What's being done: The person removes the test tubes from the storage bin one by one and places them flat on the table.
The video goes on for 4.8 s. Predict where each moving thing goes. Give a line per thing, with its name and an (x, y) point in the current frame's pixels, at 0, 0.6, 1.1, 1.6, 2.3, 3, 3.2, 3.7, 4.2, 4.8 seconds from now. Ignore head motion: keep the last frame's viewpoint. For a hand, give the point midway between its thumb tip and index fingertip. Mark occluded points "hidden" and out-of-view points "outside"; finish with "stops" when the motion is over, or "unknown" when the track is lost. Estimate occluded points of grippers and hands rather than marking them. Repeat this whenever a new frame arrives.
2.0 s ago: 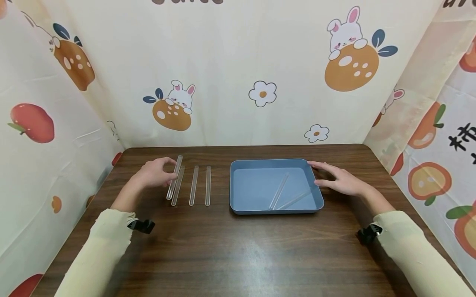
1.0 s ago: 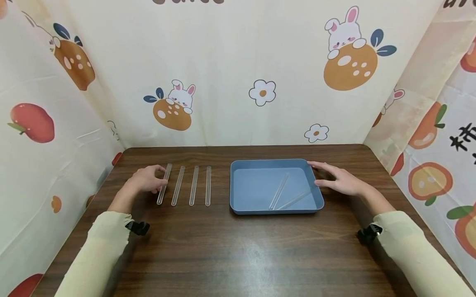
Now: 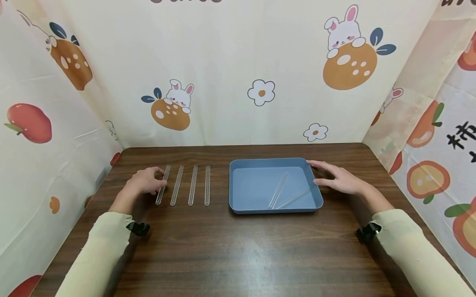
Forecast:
left hand: (162, 180) (160, 179) (160, 177) (169, 174) (182, 169) (199, 165) (205, 164) (218, 163) (228, 164) (242, 163)

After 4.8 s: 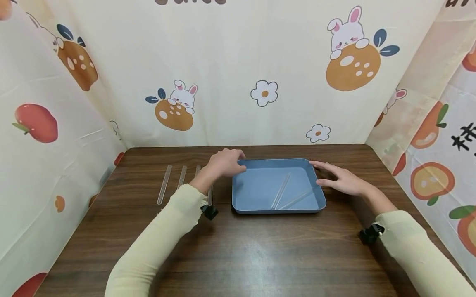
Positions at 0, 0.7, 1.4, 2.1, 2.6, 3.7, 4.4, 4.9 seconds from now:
left hand: (245, 164) (263, 169) (275, 178) (283, 184) (285, 188) (287, 190) (286, 182) (281, 180)

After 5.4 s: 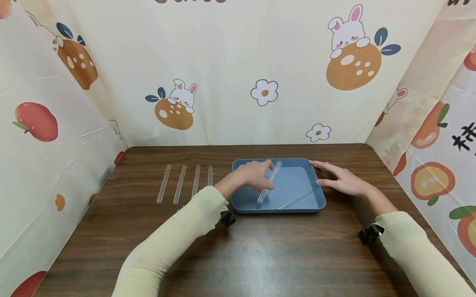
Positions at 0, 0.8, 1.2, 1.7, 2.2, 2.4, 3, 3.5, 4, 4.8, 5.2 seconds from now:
clear glass test tube: (270, 182) (255, 181) (247, 180) (234, 177) (218, 176) (212, 176) (196, 178) (183, 176) (167, 175) (153, 179) (150, 181)
left hand: (274, 179) (259, 177) (250, 176) (236, 173) (220, 171) (213, 172) (198, 175) (184, 172) (168, 170) (151, 175) (149, 176)

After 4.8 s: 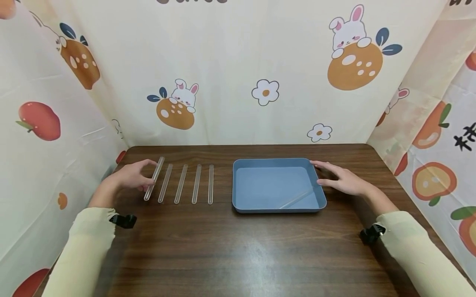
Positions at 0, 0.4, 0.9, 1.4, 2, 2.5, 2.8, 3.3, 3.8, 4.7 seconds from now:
left hand: (153, 174) (150, 176) (152, 178) (153, 179) (151, 180) (148, 176) (151, 172) (165, 168) (186, 168) (222, 170)

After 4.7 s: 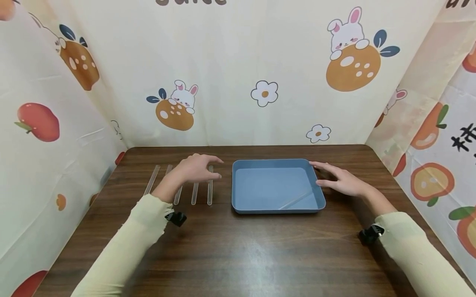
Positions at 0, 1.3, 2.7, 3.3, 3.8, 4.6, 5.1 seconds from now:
left hand: (221, 171) (260, 177) (293, 187) (298, 194) (297, 200) (293, 203) (288, 205)

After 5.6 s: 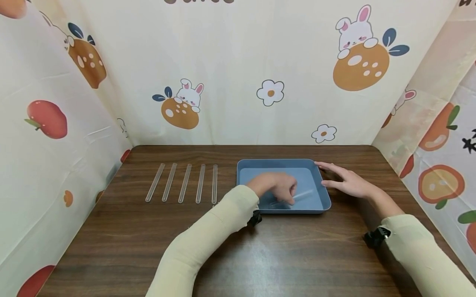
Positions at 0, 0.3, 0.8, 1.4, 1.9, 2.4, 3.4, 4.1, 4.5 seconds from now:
clear glass test tube: (293, 198) (289, 192) (285, 186) (273, 180) (257, 177) (239, 175) (205, 175) (175, 175) (163, 176)
left hand: (291, 201) (290, 195) (286, 189) (272, 184) (256, 180) (238, 178) (203, 177) (173, 178) (160, 179)

